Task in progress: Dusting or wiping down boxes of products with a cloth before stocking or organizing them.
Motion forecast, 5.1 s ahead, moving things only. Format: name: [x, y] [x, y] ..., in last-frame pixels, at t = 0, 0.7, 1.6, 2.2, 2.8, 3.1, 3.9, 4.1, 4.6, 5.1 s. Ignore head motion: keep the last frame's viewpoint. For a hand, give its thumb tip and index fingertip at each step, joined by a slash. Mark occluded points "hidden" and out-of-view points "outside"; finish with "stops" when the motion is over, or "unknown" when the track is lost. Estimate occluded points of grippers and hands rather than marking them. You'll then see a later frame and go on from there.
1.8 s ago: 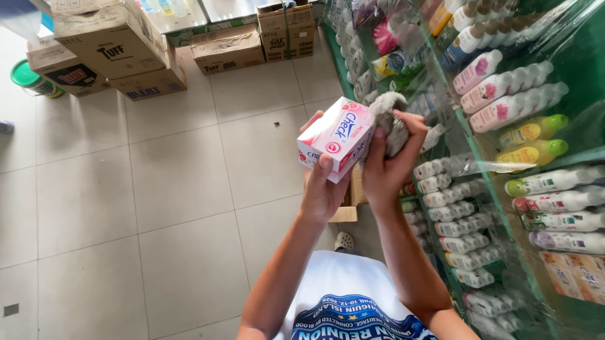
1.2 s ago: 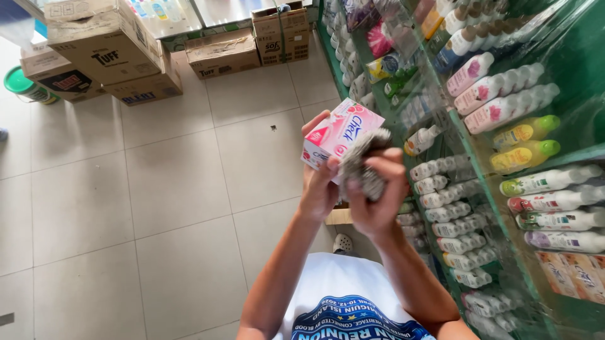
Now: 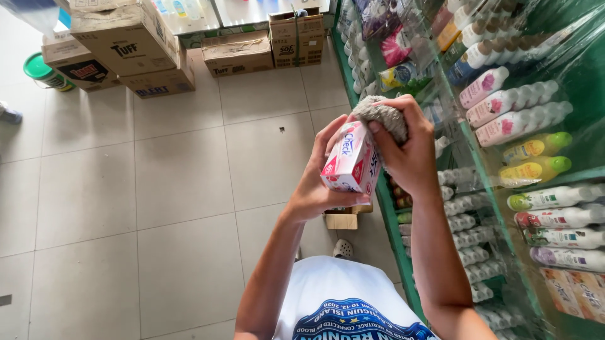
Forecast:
pink and white Check soap box: [352, 159] [358, 158] [335, 144] [340, 143] [339, 141] [337, 143] [343, 149] [339, 148] [365, 184] [329, 145]
gray cleaning cloth: [381, 117] [398, 142] [364, 155] [389, 148] [380, 161] [387, 152] [386, 131] [382, 145] [357, 142] [384, 176]
left hand: [369, 203]/[345, 117] [363, 204]/[344, 116] [316, 139]/[327, 134] [312, 135]/[326, 127] [314, 136]/[326, 128] [316, 137]/[324, 128] [329, 143]/[330, 130] [337, 145]/[324, 122] [377, 211]/[363, 153] [329, 159]/[305, 121]
right hand: [370, 124]/[377, 108] [385, 150]/[396, 130] [353, 177]/[357, 156] [374, 157]/[382, 150] [365, 170]/[371, 168] [373, 155]/[379, 153] [376, 138]/[378, 134] [372, 153]/[372, 148] [350, 144]/[351, 133] [378, 163]/[375, 157]

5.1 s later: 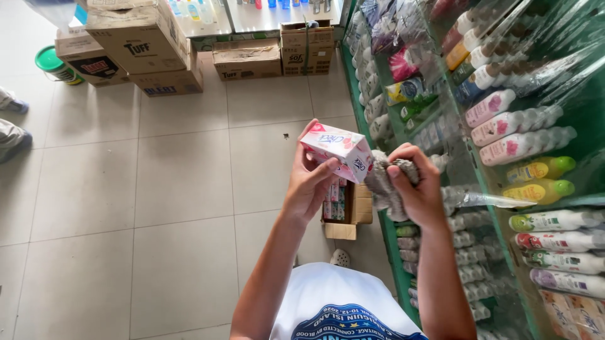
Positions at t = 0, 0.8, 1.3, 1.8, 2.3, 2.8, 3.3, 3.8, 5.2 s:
pink and white Check soap box: [337, 149] [323, 165] [336, 178] [329, 161] [335, 154] [325, 159] [291, 161] [241, 165] [304, 185]
gray cleaning cloth: [389, 182] [355, 175] [360, 132] [349, 169] [346, 167] [337, 180] [296, 192] [262, 187] [318, 150]
left hand: [337, 163]/[313, 125] [300, 146]/[339, 131] [311, 168]/[339, 160] [297, 146]/[321, 134] [310, 150]/[328, 137] [299, 156]/[316, 141] [258, 160]/[275, 143] [209, 170]/[224, 150] [316, 199]/[305, 154]
right hand: [384, 169]/[382, 163] [355, 173]/[350, 169] [364, 125]/[359, 124] [339, 191]/[341, 179] [338, 182]/[341, 176] [321, 194]/[326, 186] [287, 210]/[291, 202] [253, 200]/[256, 193] [307, 162]/[311, 156]

